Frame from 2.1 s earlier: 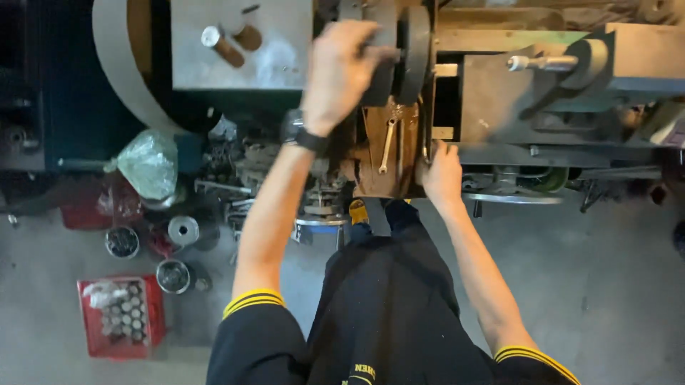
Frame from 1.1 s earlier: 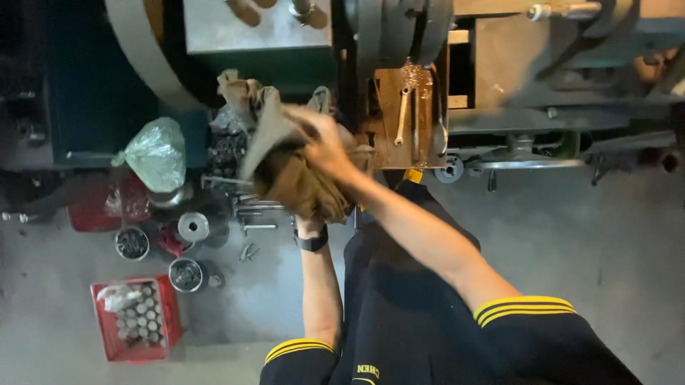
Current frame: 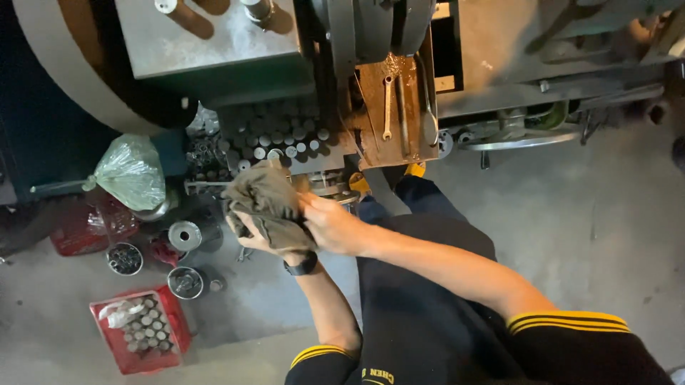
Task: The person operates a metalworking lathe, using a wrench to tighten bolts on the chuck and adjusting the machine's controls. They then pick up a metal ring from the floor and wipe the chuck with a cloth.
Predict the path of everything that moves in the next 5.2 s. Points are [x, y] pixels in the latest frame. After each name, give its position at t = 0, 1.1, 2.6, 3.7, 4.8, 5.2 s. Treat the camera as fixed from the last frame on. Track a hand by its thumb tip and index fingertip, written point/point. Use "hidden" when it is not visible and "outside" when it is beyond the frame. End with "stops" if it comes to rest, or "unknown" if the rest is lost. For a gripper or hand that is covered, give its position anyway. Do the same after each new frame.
brown cloth rag: [268, 205] hidden hidden [276, 146] stops
narrow strip of sandpaper: hidden hidden [683, 114] [422, 117] [408, 84] [472, 40]
left hand: [267, 201]/[234, 203] [403, 144]/[404, 142] [671, 115]/[681, 106] [400, 224]/[402, 219] [373, 194]/[373, 190] [299, 201]/[300, 199]
right hand: [294, 219]/[288, 216] outside outside/[673, 115] [437, 126]/[435, 123] [417, 94]/[420, 97] [480, 46]/[474, 51]

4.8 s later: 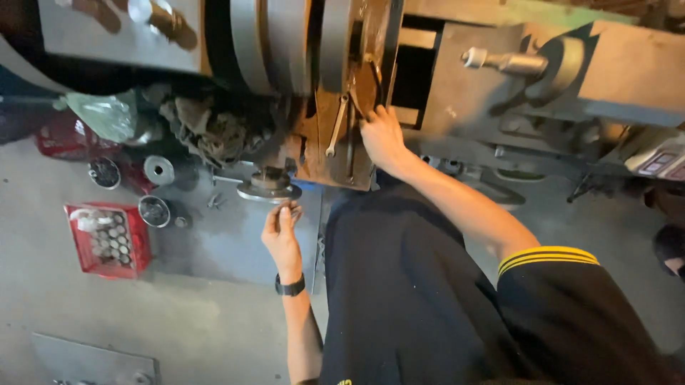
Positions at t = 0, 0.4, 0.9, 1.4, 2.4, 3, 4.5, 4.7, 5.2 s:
narrow strip of sandpaper: [360, 110] [414, 94] [394, 61] [366, 52] [383, 54] [386, 48] [387, 45] [383, 45] [380, 51]
left hand: [284, 210]/[288, 205] [199, 201]/[203, 199] [143, 48]/[137, 36] [136, 20]/outside [161, 22]/outside [171, 13]/outside [167, 13]/outside [170, 11]/outside outside
right hand: [365, 123]/[368, 126] [419, 104]/[414, 105] [416, 82]/[408, 71] [372, 63]/[367, 47] [392, 66]/[363, 52] [394, 58]/[368, 53] [396, 58]/[366, 46] [392, 57]/[372, 55] [387, 64]/[364, 54]

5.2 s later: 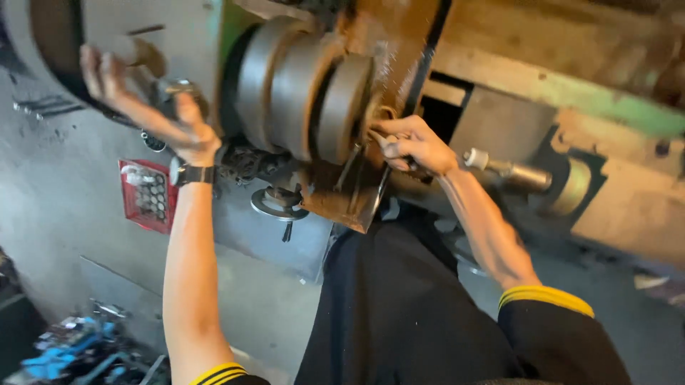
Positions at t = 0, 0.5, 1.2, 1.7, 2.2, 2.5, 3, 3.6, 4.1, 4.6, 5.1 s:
left hand: [180, 103]/[105, 54] [180, 107]/[106, 65] [178, 100]/[109, 63] [180, 93]/[107, 61] [177, 97]/[109, 61] [179, 96]/[109, 61] [180, 96]/[114, 62] [186, 100]/[125, 58] [177, 98]/[115, 55] stops
right hand: [384, 154]/[364, 138] [388, 158]/[369, 145] [393, 148]/[377, 139] [394, 144]/[382, 137] [393, 147]/[397, 145] [398, 146]/[380, 132] [393, 147]/[371, 132] [390, 155]/[379, 143] [392, 153]/[372, 138] [390, 152]/[373, 144] [391, 152]/[372, 144]

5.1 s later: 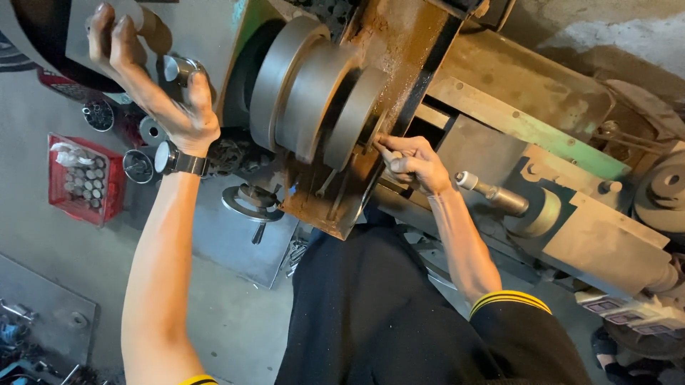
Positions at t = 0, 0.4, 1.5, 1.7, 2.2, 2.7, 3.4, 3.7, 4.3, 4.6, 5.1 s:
left hand: [194, 79]/[129, 25] [194, 80]/[131, 21] [198, 81]/[133, 28] [199, 80]/[132, 30] [201, 85]/[138, 26] [205, 77]/[144, 27] [207, 80]/[147, 27] [206, 81]/[145, 29] [204, 80]/[144, 32] [206, 79]/[144, 30] [206, 75]/[151, 25]
right hand: [390, 166]/[372, 157] [389, 168]/[368, 150] [389, 168]/[378, 159] [390, 167]/[368, 154] [389, 167]/[372, 152] [386, 163]/[373, 153] [393, 167]/[373, 151] [393, 168]/[368, 145] [392, 165]/[375, 158] [393, 165]/[397, 168] [395, 165]/[383, 161]

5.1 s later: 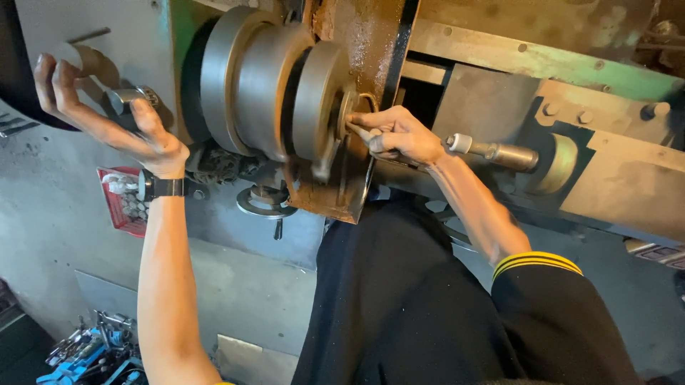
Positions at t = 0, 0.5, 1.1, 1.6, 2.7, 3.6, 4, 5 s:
narrow strip of sandpaper: [362, 133] [366, 138] [545, 280] [653, 273] [329, 309] [121, 204] hidden hidden
left hand: [138, 102]/[64, 69] [126, 108]/[45, 78] [129, 78]/[98, 80] [314, 289]/[311, 281] [324, 328]/[325, 319] [130, 206]/[132, 207] [78, 179]/[81, 182] [332, 264]/[331, 258]
right hand: [369, 144]/[355, 142] [369, 155]/[358, 128] [551, 304]/[548, 302] [661, 301]/[653, 298] [349, 313]/[349, 306] unknown

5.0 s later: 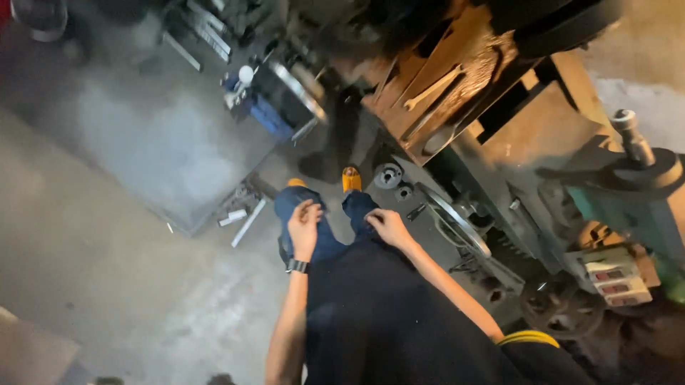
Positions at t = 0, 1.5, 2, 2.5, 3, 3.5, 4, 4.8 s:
roll of reddish-brown sandpaper: hidden [463, 83] [372, 133] [302, 198] [279, 223] [284, 233] [284, 225] [283, 219]
left hand: [315, 207]/[311, 202] [313, 215]/[308, 212] [301, 192]/[299, 187] [287, 214]/[283, 192] [287, 234]/[273, 234] [276, 217]/[269, 210] [275, 208]/[274, 204] [278, 198]/[280, 197]
right hand: [368, 218]/[364, 218] [456, 95]/[471, 89] [383, 147]/[388, 144] [315, 200]/[323, 196] [285, 209]/[285, 211] [286, 230]/[276, 215] [280, 201]/[287, 203] [281, 199]/[279, 196]

